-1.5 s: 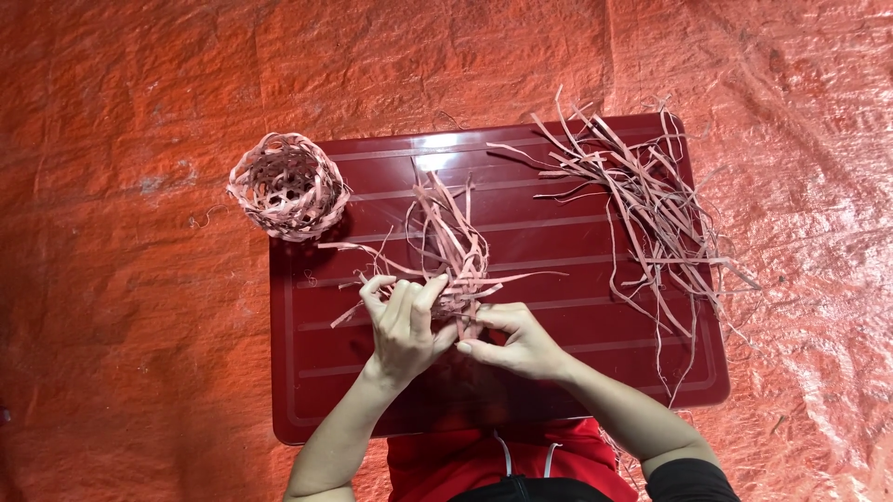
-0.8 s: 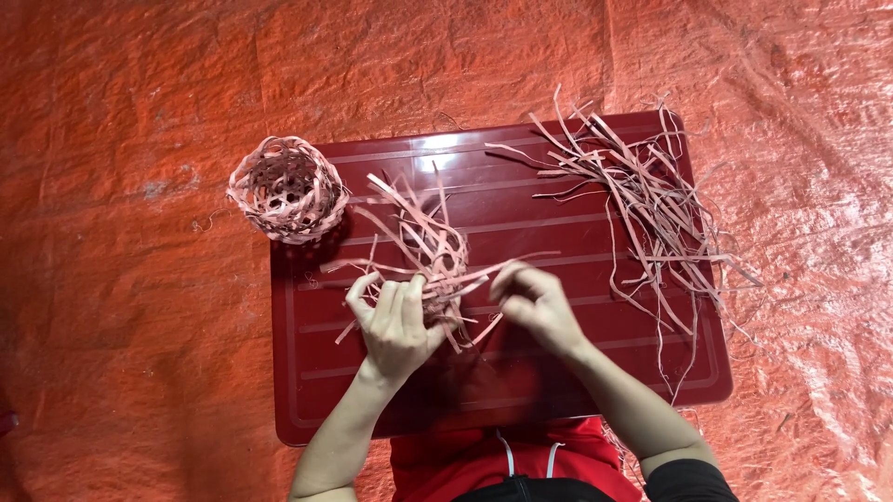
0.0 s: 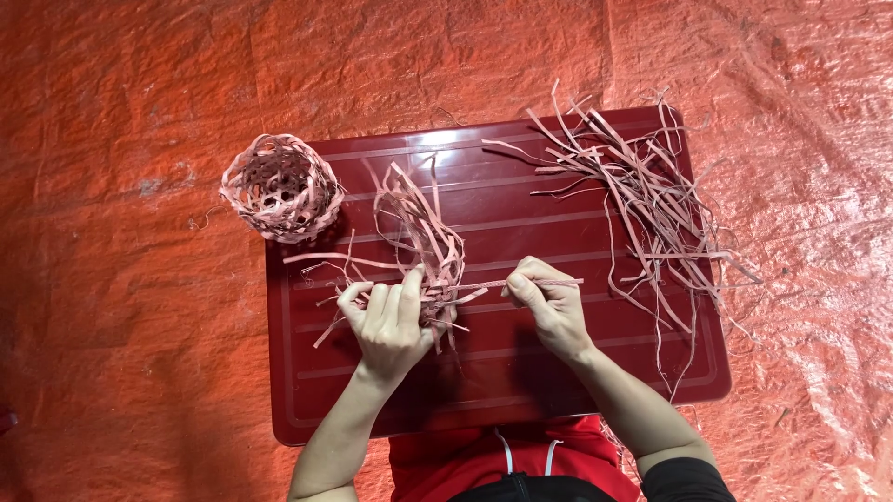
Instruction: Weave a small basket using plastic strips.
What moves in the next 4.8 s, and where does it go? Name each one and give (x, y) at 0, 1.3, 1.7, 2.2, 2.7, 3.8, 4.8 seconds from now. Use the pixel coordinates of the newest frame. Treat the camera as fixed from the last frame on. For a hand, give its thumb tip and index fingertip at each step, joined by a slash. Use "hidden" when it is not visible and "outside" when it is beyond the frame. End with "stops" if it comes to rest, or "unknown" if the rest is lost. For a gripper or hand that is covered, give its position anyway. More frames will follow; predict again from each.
left hand: (458, 312)/(420, 270) (459, 304)/(443, 276) (461, 311)/(439, 269) (464, 306)/(436, 285) (472, 307)/(429, 288) (467, 307)/(437, 272) (447, 296)/(435, 271)
right hand: (511, 273)/(504, 299) (501, 270)/(486, 271) (490, 285)/(479, 285) (491, 291)/(496, 306) (496, 287)/(498, 298) (476, 312)/(481, 331) (452, 335)/(458, 327)

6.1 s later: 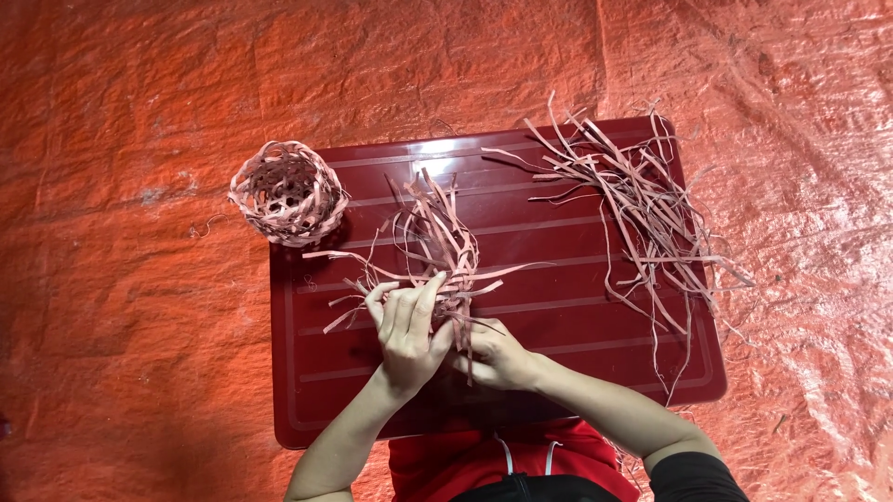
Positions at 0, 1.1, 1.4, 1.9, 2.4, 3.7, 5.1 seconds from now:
half-woven pink basket with loose strip ends: (441, 286) (458, 284) (459, 280) (447, 280) (450, 282) (470, 283) (476, 291)
left hand: (464, 304)/(443, 277) (459, 316)/(444, 283) (463, 311)/(444, 278) (459, 311)/(444, 277) (460, 339)/(446, 275) (457, 324)/(447, 287) (476, 318)/(486, 287)
right hand: (444, 357)/(459, 360) (479, 313)/(479, 321) (501, 294)/(504, 300) (459, 329)/(467, 339) (456, 339)/(467, 353) (490, 311)/(496, 264) (498, 295)/(498, 291)

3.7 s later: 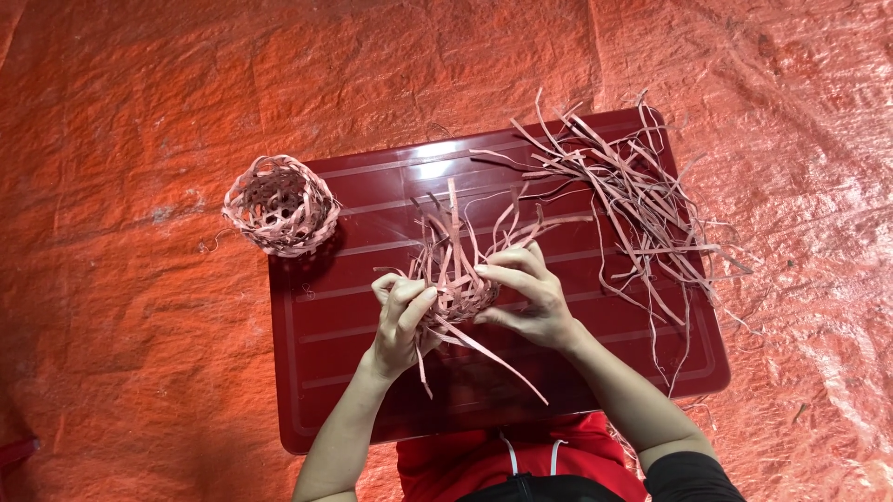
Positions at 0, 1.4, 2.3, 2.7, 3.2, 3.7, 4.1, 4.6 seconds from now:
left hand: (446, 331)/(433, 294) (465, 323)/(472, 292) (466, 321)/(475, 291) (455, 315)/(455, 279) (453, 313)/(457, 285) (438, 307)/(458, 294) (441, 324)/(427, 298) (433, 314)/(427, 289)
right hand: (475, 316)/(478, 269) (486, 299)/(485, 296) (485, 297)/(491, 297) (487, 297)/(481, 250) (490, 282)/(489, 240) (487, 293)/(473, 297) (487, 304)/(483, 239) (490, 308)/(490, 273)

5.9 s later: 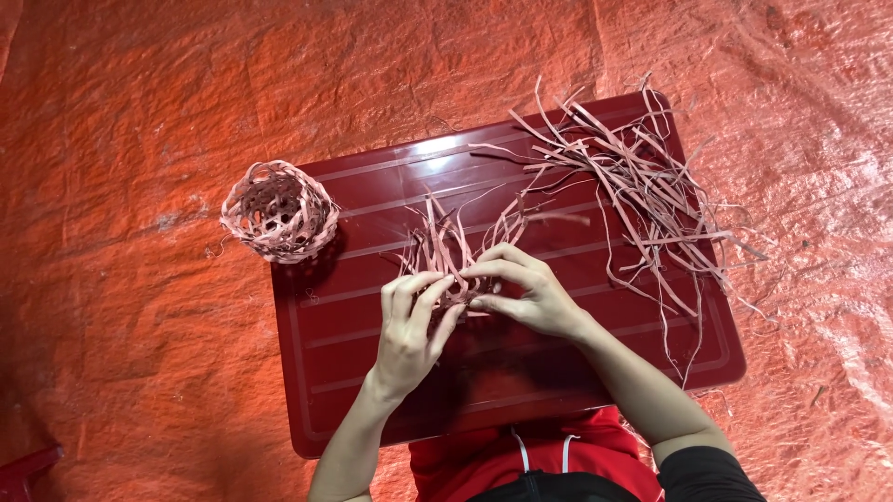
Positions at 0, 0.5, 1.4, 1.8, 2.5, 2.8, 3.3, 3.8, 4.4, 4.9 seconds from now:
half-woven pink basket with loose strip ends: (453, 286) (451, 283) (448, 282) (444, 278) (432, 261) (434, 269) (444, 269) (426, 292) (453, 272) (459, 278)
left hand: (459, 304)/(453, 278) (459, 297)/(456, 284) (452, 295)/(448, 265) (391, 281)/(402, 247) (434, 307)/(451, 300) (447, 316)/(455, 304) (409, 336)/(344, 273) (377, 321)/(381, 258) (395, 313)/(338, 241) (441, 294)/(435, 264)
right hand: (472, 301)/(463, 273) (467, 293)/(465, 278) (466, 292)/(461, 273) (478, 277)/(469, 248) (478, 291)/(473, 256) (470, 298)/(466, 270) (483, 293)/(487, 268) (467, 315)/(466, 296) (478, 289)/(487, 254) (475, 281)/(474, 258)

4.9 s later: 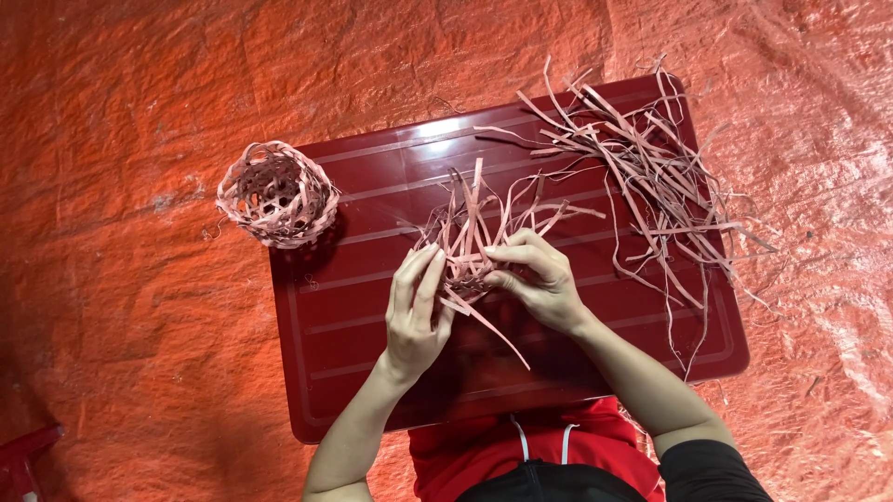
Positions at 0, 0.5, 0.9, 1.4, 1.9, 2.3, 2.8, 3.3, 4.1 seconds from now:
left hand: (447, 286)/(443, 256) (456, 291)/(481, 285) (455, 297)/(478, 280) (451, 299)/(475, 276) (450, 298)/(474, 280) (419, 352)/(408, 240) (459, 310)/(455, 271) (455, 296)/(482, 285) (447, 289)/(483, 273)
right hand: (484, 273)/(484, 250) (490, 268)/(497, 272) (489, 282)/(501, 278) (478, 281)/(493, 281) (480, 276)/(493, 274) (510, 259)/(513, 260) (509, 261)/(512, 259) (497, 283)/(507, 277) (486, 276)/(495, 273)

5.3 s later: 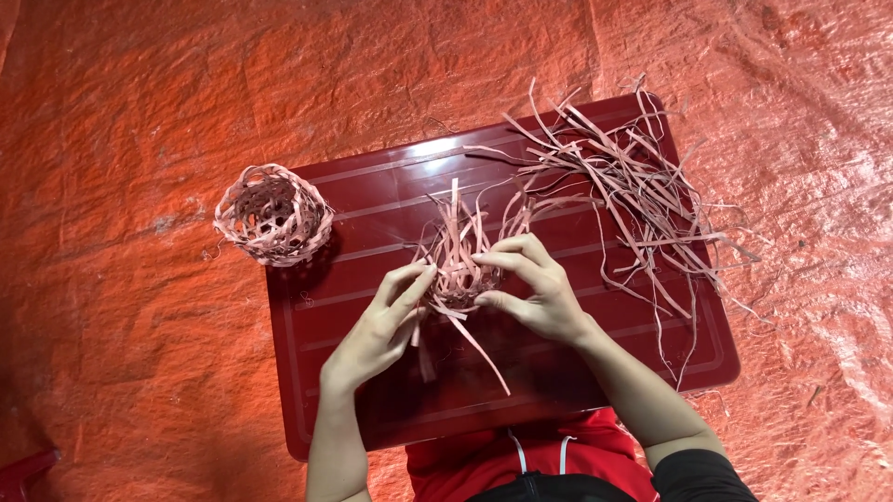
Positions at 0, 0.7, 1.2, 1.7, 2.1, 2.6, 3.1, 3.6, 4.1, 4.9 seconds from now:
half-woven pink basket with loose strip ends: (463, 279) (445, 268) (450, 281) (452, 276) (451, 290) (448, 294) (452, 299) (446, 297) (451, 305) (449, 304)
left hand: (420, 309)/(435, 267) (451, 303)/(452, 291) (454, 346)/(427, 350) (436, 329)/(434, 320) (460, 338)/(440, 309) (445, 323)/(410, 271) (457, 324)/(443, 279) (461, 321)/(450, 282) (465, 328)/(461, 285) (437, 311)/(440, 279)
right hand: (478, 296)/(480, 258) (468, 296)/(467, 286) (491, 315)/(488, 320) (492, 306)/(491, 317) (494, 311)/(491, 284) (484, 288)/(481, 254) (475, 297)/(467, 288) (472, 297)/(475, 294) (478, 310)/(475, 304) (471, 332)/(455, 327)

